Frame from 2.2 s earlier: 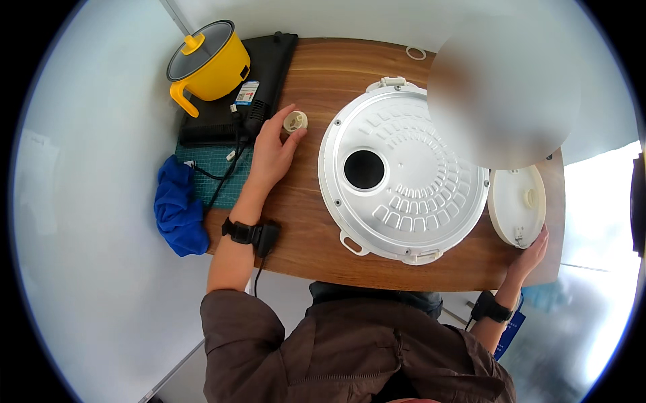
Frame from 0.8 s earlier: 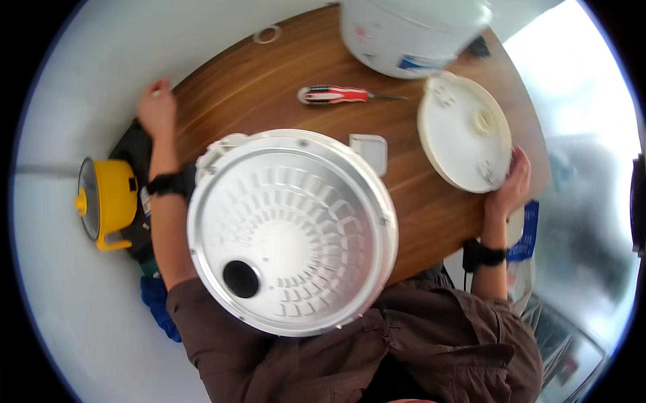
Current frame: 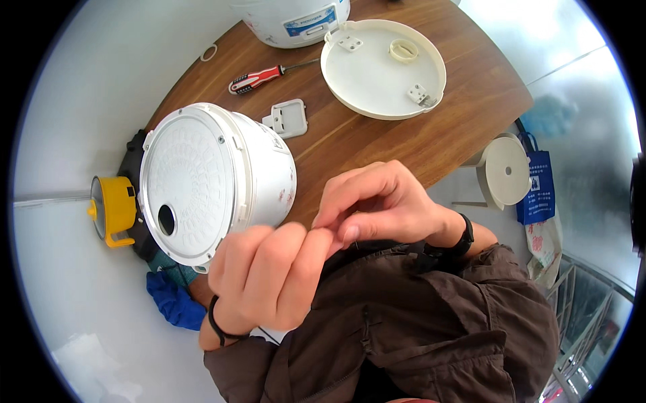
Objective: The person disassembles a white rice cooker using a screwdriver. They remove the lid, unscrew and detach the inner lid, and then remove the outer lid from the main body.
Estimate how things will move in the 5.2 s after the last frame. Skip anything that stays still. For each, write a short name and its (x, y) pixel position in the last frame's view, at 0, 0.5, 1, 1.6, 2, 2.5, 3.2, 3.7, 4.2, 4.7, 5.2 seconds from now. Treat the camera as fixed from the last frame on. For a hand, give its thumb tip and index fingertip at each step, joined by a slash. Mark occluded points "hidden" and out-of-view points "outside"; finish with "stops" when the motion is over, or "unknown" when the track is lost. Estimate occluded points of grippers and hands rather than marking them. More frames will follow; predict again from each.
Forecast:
round cream plastic outer lid: (384, 69) (384, 69) (384, 69) (384, 69) (384, 69) (383, 66) (417, 30) (413, 46) (386, 88) (393, 95) (427, 77)
small round cream steam valve cap: hidden (356, 198) (382, 80) (382, 72) (384, 73) (384, 73) (417, 33) (415, 51) hidden hidden hidden
left hand: (333, 237)/(320, 235) (387, 192)/(369, 174) (395, 97)/(374, 57) (395, 94)/(365, 47) (390, 146)/(370, 90) (382, 163)/(367, 114) (382, 165)/(375, 123) (381, 154)/(375, 117) (412, 106)/(410, 83) (404, 97)/(400, 94) (364, 98)/(357, 94)
right hand: (344, 235)/(324, 228) (391, 173)/(383, 174) (423, 65)/(419, 58) (425, 57)/(422, 46) (418, 62)/(415, 50) (422, 116)/(420, 109) (441, 70)/(443, 62) (448, 96)/(449, 89) (434, 148)/(426, 143) (438, 152)/(429, 146) (463, 136)/(458, 130)

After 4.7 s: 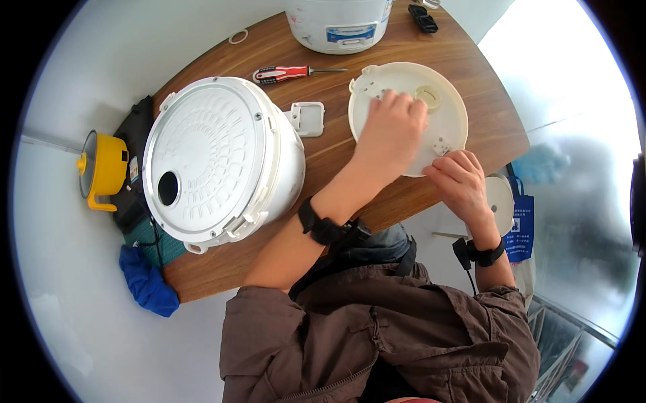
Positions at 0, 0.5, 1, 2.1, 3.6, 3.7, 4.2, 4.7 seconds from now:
round cream plastic outer lid: (412, 118) (444, 107) (431, 104) (417, 177) (359, 132) stops
stars-and-stripes screwdriver: (293, 73) (293, 73) (293, 73) (275, 75) (422, 65) (418, 67) (415, 67) (364, 58)
left hand: (417, 122)/(414, 118) (377, 116)/(372, 111) (406, 112)/(405, 90) (384, 171)/(391, 141) (312, 135)/(320, 110) stops
right hand: (439, 178)/(432, 171) (464, 166)/(461, 160) (455, 168)/(457, 161) (289, 79)/(274, 67) (425, 60)/(469, 31) (420, 65)/(466, 36) (416, 63)/(462, 34) (371, 38)/outside

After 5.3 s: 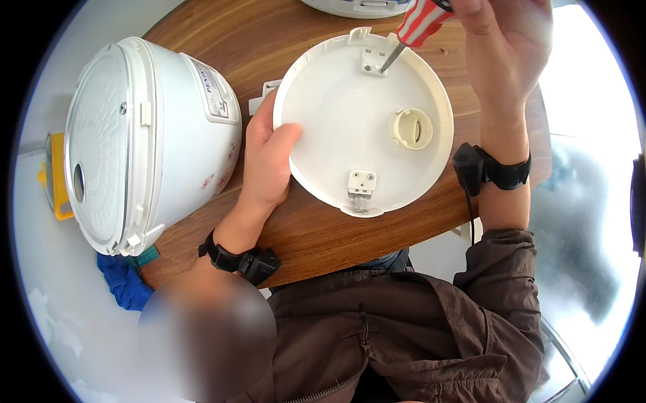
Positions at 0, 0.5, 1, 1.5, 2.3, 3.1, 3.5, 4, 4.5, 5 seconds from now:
round cream plastic outer lid: (363, 123) (363, 122) (363, 123) hidden hidden (366, 128) (377, 154) (381, 187) (383, 188) (388, 189)
stars-and-stripes screwdriver: (419, 24) (425, 31) (431, 30) (428, 31) (433, 29) (466, 4) (473, 26) (434, 55) (433, 61) (429, 81)
small silver screw: (382, 71) (385, 71) (386, 72) (385, 74) (385, 73) (379, 30) (403, 35) (365, 77) (364, 77) (358, 70)
small silver screw: (367, 68) (367, 68) (367, 68) (367, 68) (367, 68) (373, 74) (401, 105) (417, 149) (420, 151) (428, 153)

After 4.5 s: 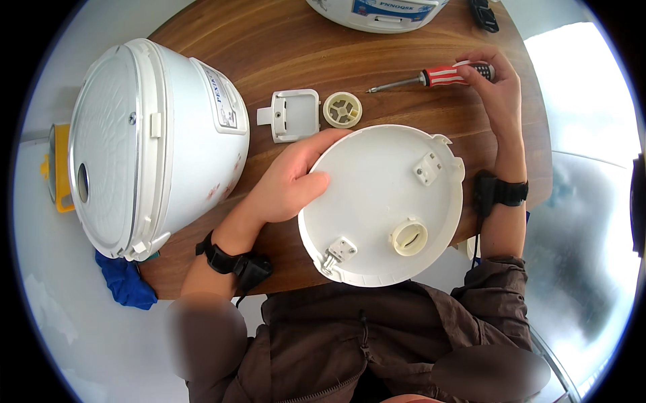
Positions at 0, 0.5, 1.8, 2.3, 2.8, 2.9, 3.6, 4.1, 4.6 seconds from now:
stars-and-stripes screwdriver: (439, 77) (434, 98) (429, 100) (428, 107) (432, 101) (435, 96) (480, 68) (517, 185) (493, 186)
small silver screw: (369, 91) (364, 84) (359, 93) (358, 101) (362, 89) (376, 96) (376, 96) hidden hidden
left hand: (325, 180)/(358, 140) (332, 179)/(366, 135) (325, 179)/(367, 138) (324, 181)/(365, 141) (336, 182)/(367, 138) (337, 182)/(368, 137) (324, 178)/(361, 128) (328, 165)/(365, 120) (331, 159)/(366, 115)
right hand: (456, 70)/(465, 60) (446, 115)/(433, 88) (438, 110)/(429, 92) (438, 114)/(430, 100) (445, 108)/(436, 90) (448, 108)/(438, 90) (494, 92)/(491, 68) (552, 191)/(574, 170) (510, 178)/(535, 172)

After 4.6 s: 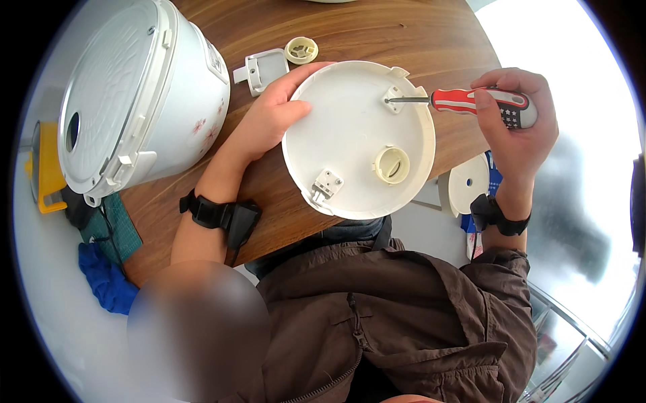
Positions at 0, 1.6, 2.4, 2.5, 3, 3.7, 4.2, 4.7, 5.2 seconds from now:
stars-and-stripes screwdriver: (462, 102) (441, 68) (448, 70) (444, 67) (448, 67) (448, 75) (448, 68) (460, 63) (410, 44)
small silver screw: (387, 101) (379, 95) (385, 96) (381, 97) (383, 96) (382, 96) (383, 97) (383, 80) (340, 56)
right hand: (476, 92)/(496, 82) (488, 67)/(480, 16) (486, 66)/(506, 23) (485, 63)/(498, 22) (486, 63)/(501, 20) (491, 66)/(497, 19) (487, 61)/(501, 15) (517, 67)/(525, 24) (452, 39)/(455, 26)

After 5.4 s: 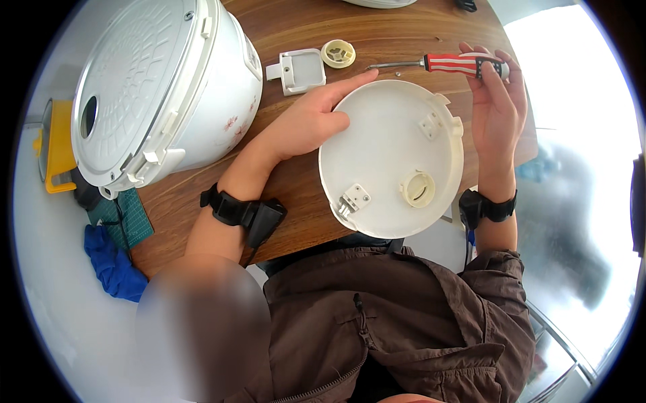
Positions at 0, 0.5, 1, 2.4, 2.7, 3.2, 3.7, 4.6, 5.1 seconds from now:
stars-and-stripes screwdriver: (444, 63) (444, 69) (445, 67) (440, 69) (436, 70) (443, 70) (438, 69) (450, 72) (470, 143)
right hand: (490, 65)/(492, 50) (490, 72)/(493, 56) (489, 70)/(494, 58) (485, 72)/(488, 61) (484, 72)/(482, 63) (486, 72)/(493, 61) (486, 76)/(491, 62) (495, 80)/(501, 67) (533, 139)/(539, 93)

